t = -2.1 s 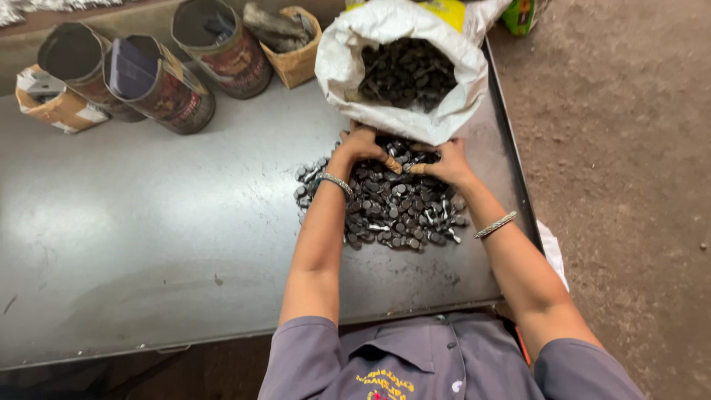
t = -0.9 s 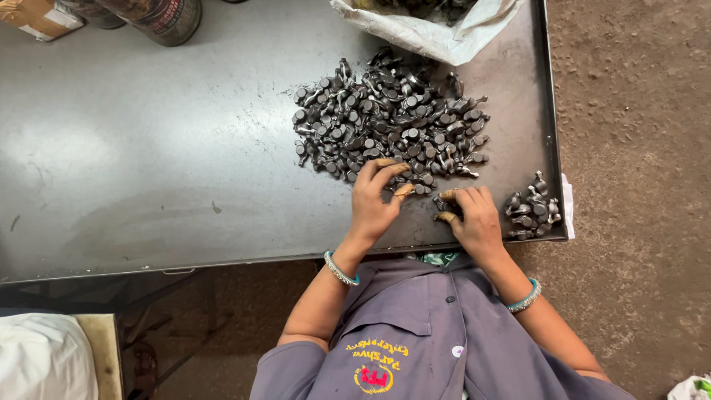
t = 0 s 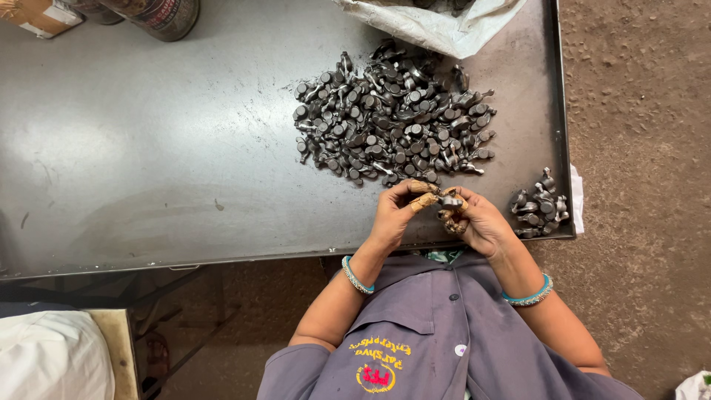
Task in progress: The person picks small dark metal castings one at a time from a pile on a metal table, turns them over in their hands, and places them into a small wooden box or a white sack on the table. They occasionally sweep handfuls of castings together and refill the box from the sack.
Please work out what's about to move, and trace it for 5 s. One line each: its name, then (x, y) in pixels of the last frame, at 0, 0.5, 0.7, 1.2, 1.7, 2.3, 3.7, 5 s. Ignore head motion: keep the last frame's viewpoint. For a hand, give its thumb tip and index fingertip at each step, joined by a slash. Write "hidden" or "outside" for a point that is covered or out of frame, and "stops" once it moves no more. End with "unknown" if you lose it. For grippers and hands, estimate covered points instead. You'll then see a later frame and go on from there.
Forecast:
small dark metal casting: (449, 201) (445, 204) (443, 204) (518, 202) (650, 218) (630, 192) (544, 157) (544, 157)
small dark metal casting: hidden hidden hidden hidden hidden hidden (427, 193) (454, 203)
left hand: (429, 200)/(430, 191) (425, 204)/(425, 194) (424, 206)/(424, 196) (446, 186)/(443, 157) (443, 188)/(452, 170) (447, 210)/(446, 195) (423, 208)/(424, 181) (433, 202)/(434, 196)
right hand: (453, 196)/(447, 194) (459, 194)/(446, 195) (460, 195)/(445, 196) (529, 203)/(522, 199) (665, 203)/(675, 211) (634, 177)/(648, 169) (465, 180)/(466, 156) (469, 198)/(462, 197)

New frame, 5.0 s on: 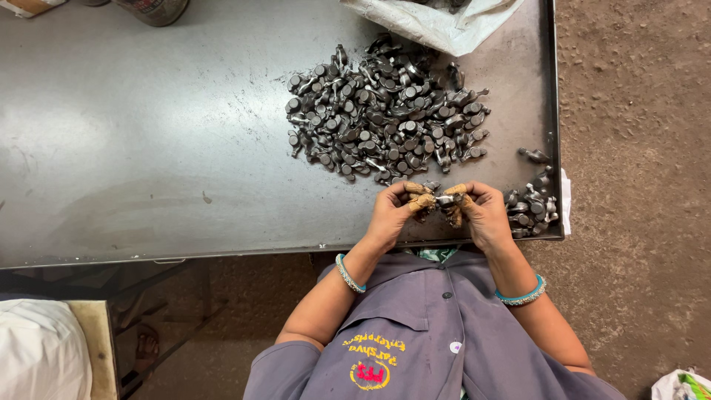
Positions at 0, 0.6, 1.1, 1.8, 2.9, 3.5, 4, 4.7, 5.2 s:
small dark metal casting: (444, 200) (423, 208) hidden hidden hidden hidden hidden hidden hidden
small dark metal casting: hidden (451, 206) (435, 191) (443, 192) (448, 134) hidden hidden hidden hidden
small dark metal casting: hidden hidden hidden hidden hidden hidden hidden (417, 188) (449, 185)
left hand: (424, 198)/(425, 192) (429, 207)/(426, 199) (429, 102)/(420, 63) (403, 116)/(399, 97) (389, 189)/(383, 175) (392, 204)/(393, 178) (400, 202)/(400, 181) (379, 191)/(371, 164) (382, 185)/(372, 164)
right hand: (459, 195)/(453, 194) (459, 193)/(451, 201) (445, 198)/(425, 180) (446, 197)/(452, 183) (460, 167)/(463, 152) (438, 209)/(443, 192) (448, 211)/(440, 198) (415, 198)/(426, 182) (460, 182)/(444, 177)

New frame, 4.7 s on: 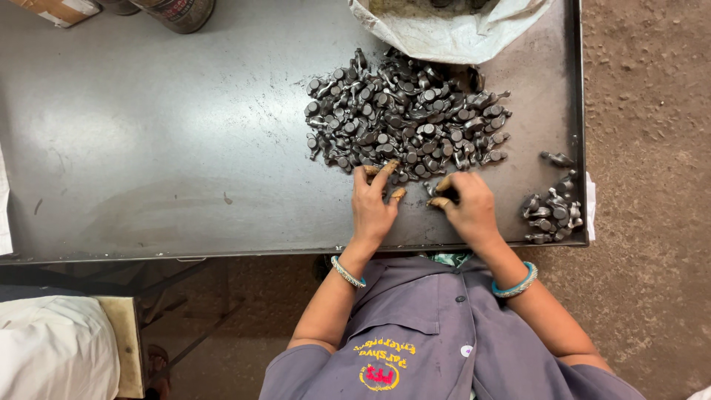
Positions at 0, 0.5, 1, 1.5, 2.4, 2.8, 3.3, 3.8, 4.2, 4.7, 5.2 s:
small dark metal casting: (435, 192) (469, 189) (454, 206) hidden hidden hidden hidden hidden hidden hidden hidden
small dark metal casting: hidden hidden hidden (467, 171) (454, 204) (456, 202) (475, 80) hidden hidden hidden hidden
small dark metal casting: hidden hidden hidden hidden hidden hidden (432, 203) (437, 196) (477, 197) (454, 216) hidden
left hand: (398, 194)/(390, 167) (401, 189)/(391, 167) (407, 193)/(397, 165) (432, 208)/(425, 190) (437, 195)/(439, 189) (433, 202)/(433, 197) (412, 195)/(408, 185) (416, 202)/(411, 181) (432, 205)/(427, 184) (434, 200)/(427, 185) (412, 190)/(410, 176)
right hand: (433, 201)/(445, 186) (480, 186)/(464, 181) (463, 201)/(454, 203) (457, 182)/(465, 151) (469, 205)/(469, 191) (476, 198)/(467, 195) (465, 185)/(475, 159) (434, 210)/(449, 194) (493, 202)/(478, 189) (460, 221)/(460, 211) (430, 203)/(446, 179)

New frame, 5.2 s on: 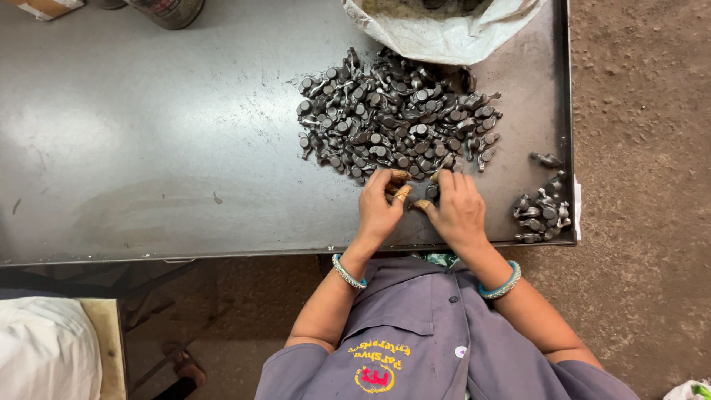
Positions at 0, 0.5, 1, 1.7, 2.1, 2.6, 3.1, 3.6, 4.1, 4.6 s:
small dark metal casting: hidden hidden hidden hidden (451, 187) (446, 202) (437, 213) hidden hidden hidden
small dark metal casting: hidden hidden hidden hidden hidden hidden hidden (437, 190) (442, 204) (453, 201)
left hand: (404, 190)/(402, 176) (430, 195)/(436, 179) (427, 191)/(428, 179) (412, 194)/(402, 164) (429, 205)/(420, 181) (430, 202)/(432, 194) (422, 202)/(424, 196) (406, 190)/(406, 170) (415, 201)/(414, 179) (415, 204)/(409, 187)
right hand: (422, 203)/(437, 179) (458, 199)/(451, 189) (451, 205)/(443, 199) (441, 167)/(444, 156) (462, 193)/(472, 176) (459, 199)/(458, 188) (448, 211)/(455, 205) (434, 205)/(435, 176) (446, 215)/(451, 193) (460, 198)/(460, 188)

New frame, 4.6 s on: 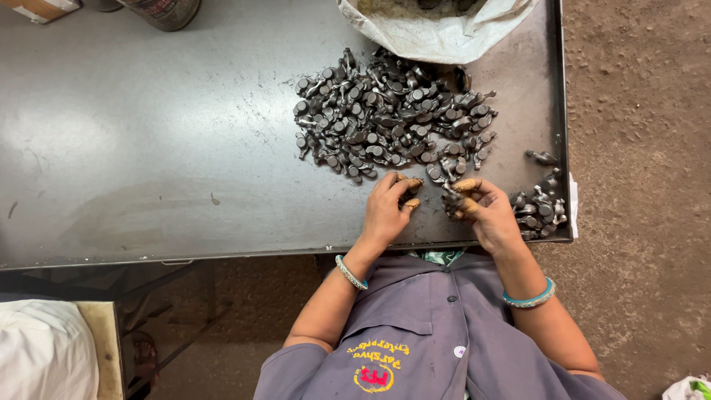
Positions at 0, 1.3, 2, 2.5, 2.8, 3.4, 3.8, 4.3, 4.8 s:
small dark metal casting: (408, 196) (430, 200) (435, 207) hidden hidden hidden hidden hidden hidden
small dark metal casting: hidden hidden hidden (437, 185) (442, 203) (445, 203) (456, 191) hidden hidden
left hand: (414, 203)/(408, 186) (416, 194)/(420, 181) (419, 192)/(416, 182) (402, 181)/(399, 153) (409, 188)/(406, 176) (408, 194)/(404, 178) (405, 198)/(395, 162) (415, 196)/(414, 156) (413, 204)/(412, 176)
right hand: (459, 197)/(459, 187) (436, 210)/(441, 192) (440, 210)/(437, 206) (436, 190)/(432, 178) (464, 208)/(446, 200) (455, 206)/(455, 190) (450, 194)/(451, 178) (445, 198)/(447, 175) (447, 210)/(455, 190)

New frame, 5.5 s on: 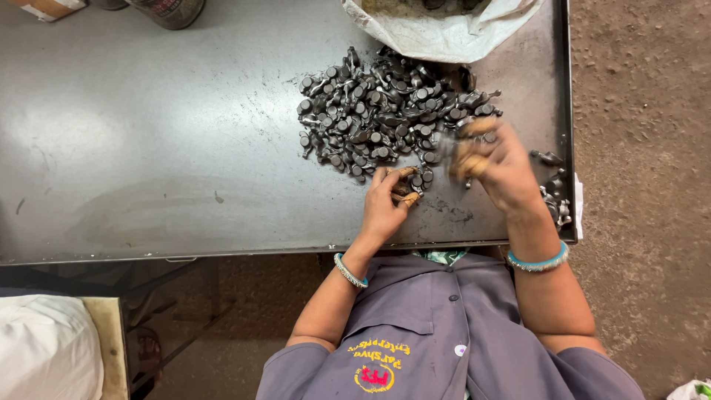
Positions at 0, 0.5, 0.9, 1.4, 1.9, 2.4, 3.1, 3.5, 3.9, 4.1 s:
small dark metal casting: (413, 184) (417, 192) (438, 190) (429, 192) (430, 60) hidden hidden hidden hidden hidden
small dark metal casting: hidden hidden hidden hidden (438, 152) (441, 186) (455, 156) hidden hidden hidden
small dark metal casting: hidden hidden hidden hidden (419, 205) (419, 205) (419, 201) (424, 185) (416, 186) (428, 187)
small dark metal casting: hidden hidden hidden hidden hidden hidden hidden (452, 150) (458, 167) (470, 175)
left hand: (407, 199)/(403, 172) (408, 189)/(406, 171) (422, 193)/(425, 178) (420, 179)/(424, 176) (414, 104)/(410, 87) (423, 175)/(421, 157) (416, 208)/(420, 189) (419, 193)/(422, 173) (419, 189)/(417, 174) (422, 188)/(426, 179)
right hand: (467, 160)/(473, 134) (440, 205)/(435, 179) (446, 193)/(452, 174) (455, 181)/(454, 171) (431, 176)/(425, 149) (446, 193)/(449, 181) (462, 172)/(461, 157) (460, 158)/(447, 139) (464, 170)/(469, 152) (481, 174)/(473, 162)

